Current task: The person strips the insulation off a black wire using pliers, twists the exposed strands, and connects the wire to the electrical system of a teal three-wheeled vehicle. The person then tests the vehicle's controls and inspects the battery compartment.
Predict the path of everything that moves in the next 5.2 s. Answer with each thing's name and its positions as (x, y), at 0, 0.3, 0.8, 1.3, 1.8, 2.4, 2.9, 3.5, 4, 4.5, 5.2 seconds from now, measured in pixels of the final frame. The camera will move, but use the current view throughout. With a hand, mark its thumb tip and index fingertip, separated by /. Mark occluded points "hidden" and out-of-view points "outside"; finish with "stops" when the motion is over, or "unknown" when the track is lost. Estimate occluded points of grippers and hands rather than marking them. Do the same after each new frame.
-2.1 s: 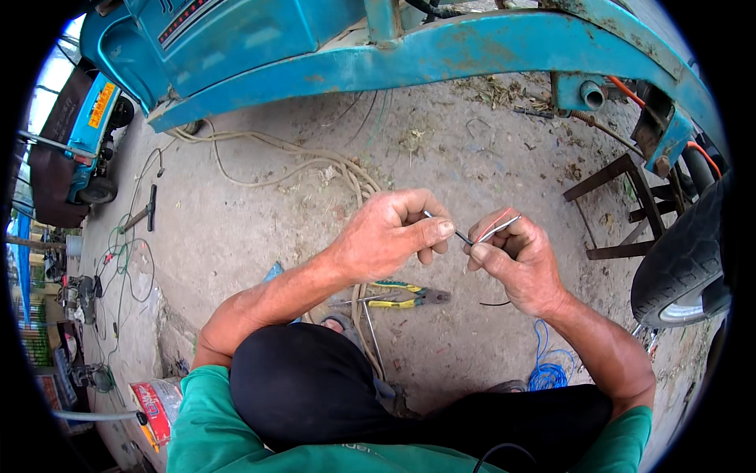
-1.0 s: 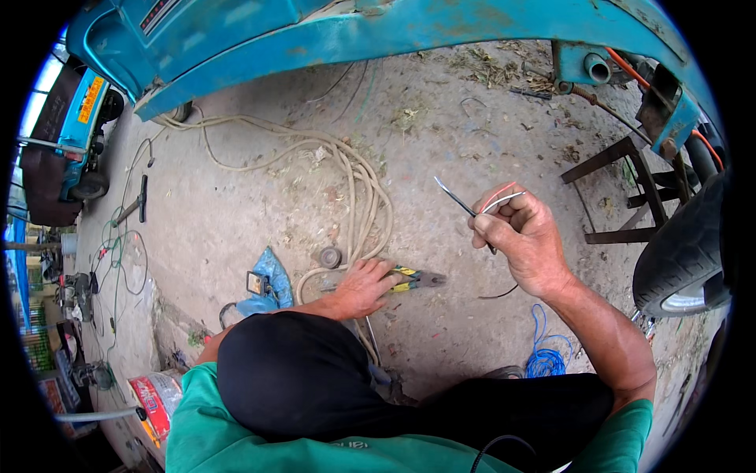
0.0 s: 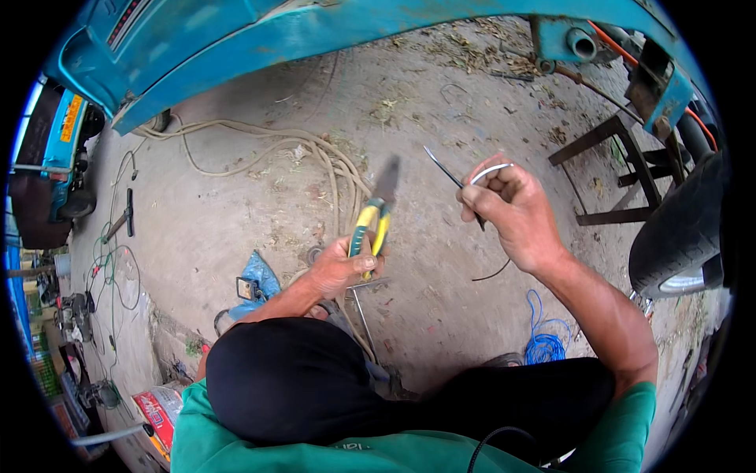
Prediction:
yellow and green handled pliers: (376, 213) (411, 204) (430, 213) (425, 211) (418, 210) (417, 209) (413, 213) (377, 224) (379, 257) stops
short black cable with red and white cores: (471, 201) (474, 198) (453, 218) (451, 226) (452, 225) (456, 223) (450, 232) (449, 220) (431, 210) (428, 216) (432, 246)
left hand: (373, 258)/(378, 252) (396, 258)/(403, 238) (418, 269)/(418, 214) (417, 262)/(417, 234) (414, 256)/(399, 245) (414, 250)/(409, 234) (414, 256)/(399, 244) (378, 254)/(362, 256) (428, 217)/(428, 209) (420, 222)/(418, 219) (418, 228)/(419, 218)
right hand: (465, 194)/(468, 191) (467, 183)/(469, 185) (453, 192)/(445, 200) (451, 190)/(441, 197) (451, 188)/(443, 195) (454, 192)/(451, 198) (454, 194)/(463, 201) (454, 199)/(454, 200) (434, 236)/(437, 232) (428, 242)/(433, 240) (438, 244)/(445, 244)

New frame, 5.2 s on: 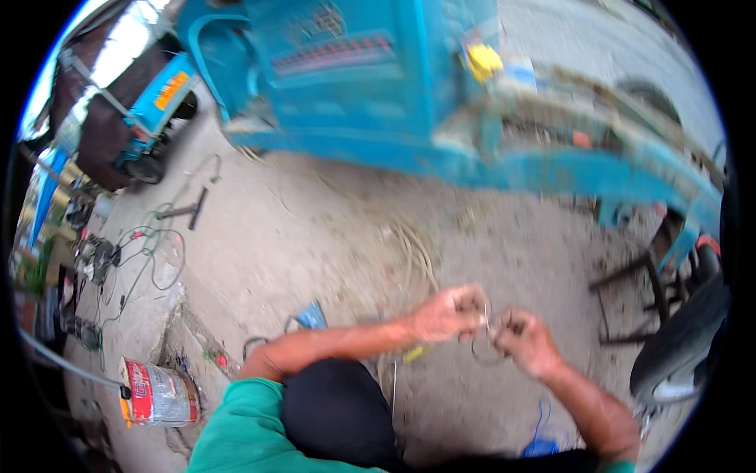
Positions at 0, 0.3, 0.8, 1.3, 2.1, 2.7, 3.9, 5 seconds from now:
short black cable with red and white cores: (486, 335) (493, 321) (511, 318) (518, 299) (513, 313) (517, 319) (506, 314) (469, 339)
left hand: (481, 318)/(482, 311) (474, 261)/(471, 262) (506, 273)/(493, 273) (423, 202)/(416, 208) (379, 171)/(382, 175) (450, 173)/(454, 181) (383, 286)/(381, 287) (340, 327)/(339, 324)
right hand: (489, 334)/(494, 336) (494, 308)/(497, 308) (513, 293)/(520, 296) (525, 274)/(526, 277) (515, 286)/(514, 289) (518, 296)/(515, 299) (480, 347)/(484, 343) (409, 400)/(412, 400)

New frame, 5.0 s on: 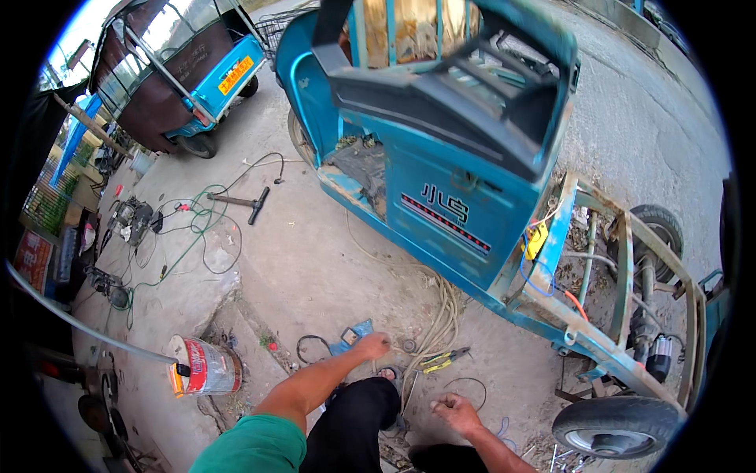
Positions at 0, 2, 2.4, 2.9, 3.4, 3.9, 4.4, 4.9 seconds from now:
left hand: (388, 347)/(386, 343) (198, 242)/(203, 254) (169, 230)/(172, 238) (185, 150)/(188, 155) (182, 136)/(183, 140) (230, 74)/(228, 76) (323, 8)/(325, 12) (351, 5)/(349, 8)
right hand: (432, 406)/(432, 406) outside (206, 25)/(211, 23) (252, 19)/(257, 19) (274, 22)/(276, 23) (288, 23)/(279, 28) (284, 25)/(275, 26) (289, 15)/(284, 19)

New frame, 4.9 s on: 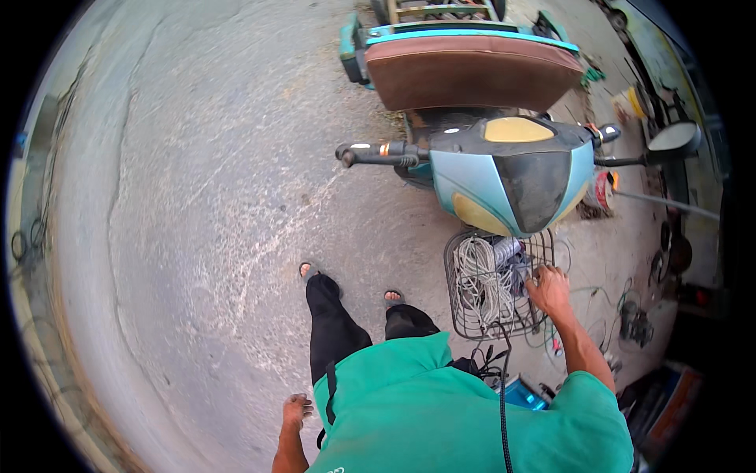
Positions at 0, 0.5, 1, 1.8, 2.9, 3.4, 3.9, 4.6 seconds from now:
black ignition key: hidden hidden (485, 99) (480, 131) (478, 139) (482, 135) (503, 100) (503, 100)
left hand: (302, 394)/(305, 396) (252, 107)/(257, 109) (420, 89)/(423, 106) (477, 135)/(476, 140) (477, 146)/(474, 149) (487, 135)/(476, 144) (541, 99)/(542, 120) (480, 102)/(487, 113)
right hand: (530, 279)/(537, 276) (575, 243)/(556, 240) (564, 247)/(553, 243) (366, 164)/(377, 178) (365, 160)/(377, 172) (364, 160)/(375, 173) (361, 159)/(374, 172) (354, 160)/(363, 169)

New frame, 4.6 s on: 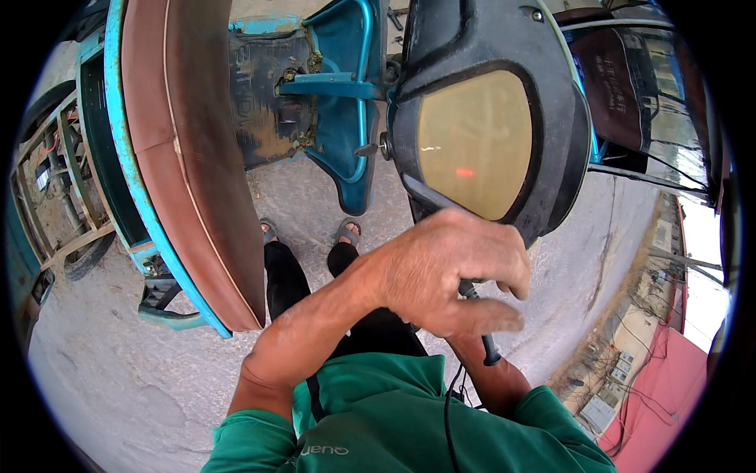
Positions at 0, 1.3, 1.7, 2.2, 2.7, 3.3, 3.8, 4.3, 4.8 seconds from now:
left hand: (507, 308)/(513, 286) (362, 135)/(381, 170) (374, 144)/(381, 162) (371, 142)/(377, 162) (370, 143)/(376, 156) (381, 152)/(377, 143) (379, 150)/(380, 150) (364, 140)/(377, 155) (368, 138)/(372, 141)
right hand: (403, 306)/(403, 288) (407, 286)/(412, 273) (408, 286)/(414, 273) (422, 317)/(403, 303) (405, 293)/(411, 278) (407, 290)/(411, 280) (406, 292)/(411, 280) (404, 292)/(408, 284) (403, 292)/(406, 286)

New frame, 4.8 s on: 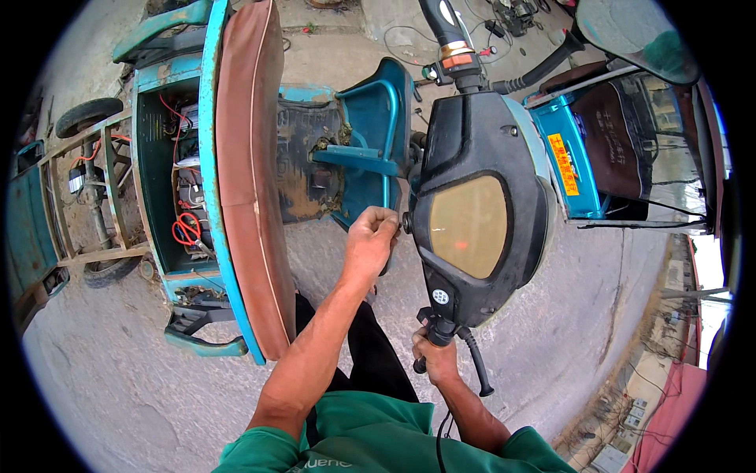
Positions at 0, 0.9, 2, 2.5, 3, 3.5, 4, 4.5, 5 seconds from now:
left hand: (392, 213)/(395, 215) (421, 69)/(448, 72) (398, 226)/(398, 221) (397, 217)/(397, 233) (376, 155)/(390, 155) (426, 70)/(442, 67) (425, 71)/(441, 69) (408, 104)/(420, 113) (394, 212)/(392, 235)

